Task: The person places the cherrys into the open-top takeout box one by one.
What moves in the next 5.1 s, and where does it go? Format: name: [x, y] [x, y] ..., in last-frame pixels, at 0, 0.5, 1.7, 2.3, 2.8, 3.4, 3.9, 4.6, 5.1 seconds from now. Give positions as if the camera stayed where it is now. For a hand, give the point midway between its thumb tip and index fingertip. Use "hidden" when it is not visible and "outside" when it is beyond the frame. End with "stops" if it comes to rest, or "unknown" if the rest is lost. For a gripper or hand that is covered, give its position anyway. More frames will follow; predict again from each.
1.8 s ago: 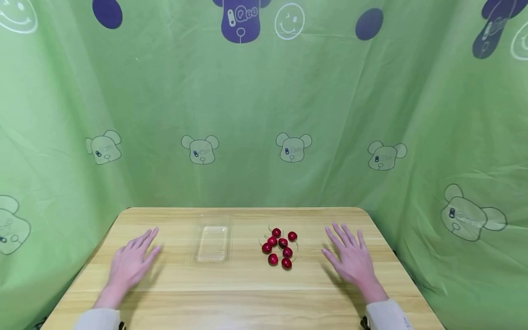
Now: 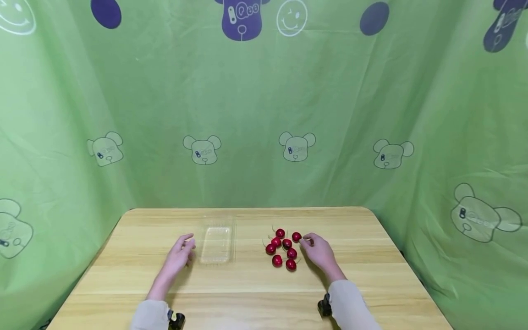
red cherry with stem: [296, 237] [296, 237] [296, 238] [297, 239] [297, 239] [297, 237] [294, 231] [283, 223] [271, 221]
left hand: [208, 235] [210, 237] [214, 240] [214, 240] [214, 240] [214, 240] [215, 240] [218, 240] [221, 241]
right hand: [314, 237] [313, 240] [315, 242] [315, 243] [315, 243] [315, 242] [312, 236] [301, 228] [288, 225]

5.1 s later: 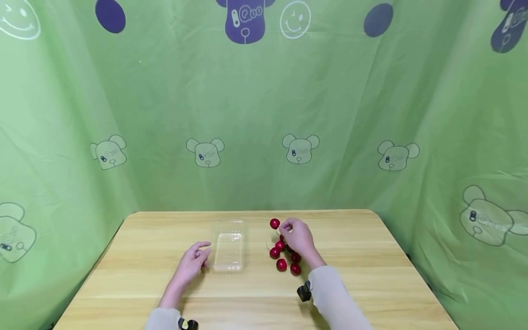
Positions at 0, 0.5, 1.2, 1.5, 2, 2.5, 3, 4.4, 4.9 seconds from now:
red cherry with stem: [275, 224] [262, 222] [252, 224] [248, 225] [248, 227] [247, 228] [247, 231] stops
right hand: [292, 228] [281, 226] [271, 225] [267, 225] [264, 225] stops

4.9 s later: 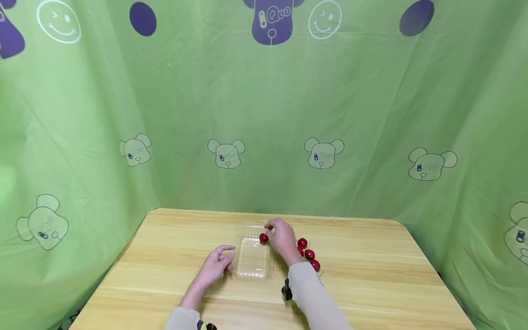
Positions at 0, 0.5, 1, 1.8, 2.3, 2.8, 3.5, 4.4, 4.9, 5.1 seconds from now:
red cherry with stem: hidden hidden hidden [313, 277] [313, 277] [313, 277] [311, 273] [309, 259] stops
right hand: [278, 228] [280, 226] [293, 225] [331, 241] [338, 261] [335, 273] [336, 274] [336, 264] [336, 254] [337, 252]

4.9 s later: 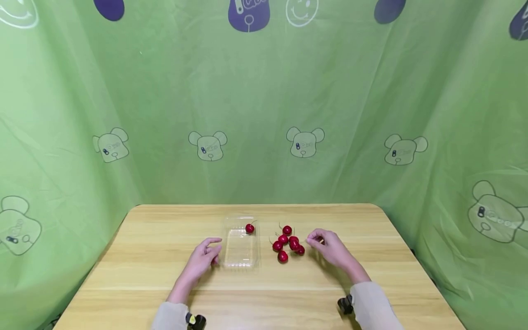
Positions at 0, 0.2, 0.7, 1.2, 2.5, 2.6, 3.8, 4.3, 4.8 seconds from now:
red cherry with stem: [294, 245] [294, 242] [294, 237] [291, 233] [260, 227] [258, 227] [249, 232] stops
right hand: [320, 240] [320, 238] [320, 233] [316, 230] [284, 223] [282, 222] [271, 226] stops

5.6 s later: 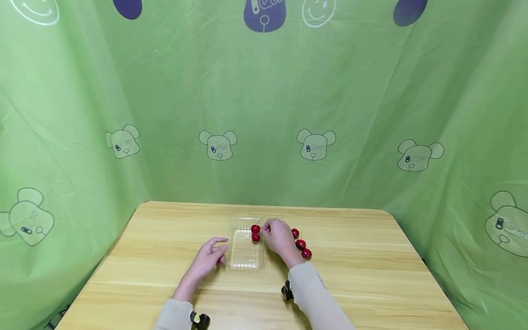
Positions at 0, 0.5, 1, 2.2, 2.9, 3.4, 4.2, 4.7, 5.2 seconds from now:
right hand: [275, 230] [275, 231] [275, 230] [276, 228] [296, 225] [313, 222] [315, 232] [317, 236] [324, 241]

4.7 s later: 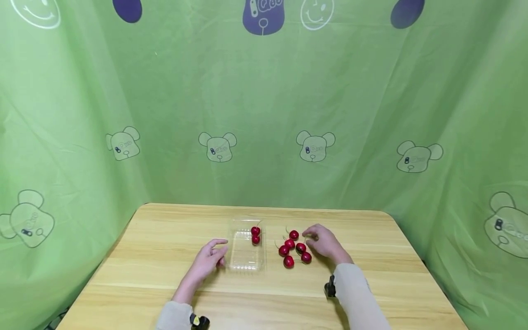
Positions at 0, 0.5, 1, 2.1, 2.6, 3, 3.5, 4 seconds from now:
red cherry with stem: [300, 247] [300, 248] [300, 246] [294, 233] [286, 229] [279, 227] [279, 238] [274, 236]
right hand: [317, 237] [324, 242] [326, 243] [322, 234] [314, 229] [308, 228] [301, 226] [296, 227]

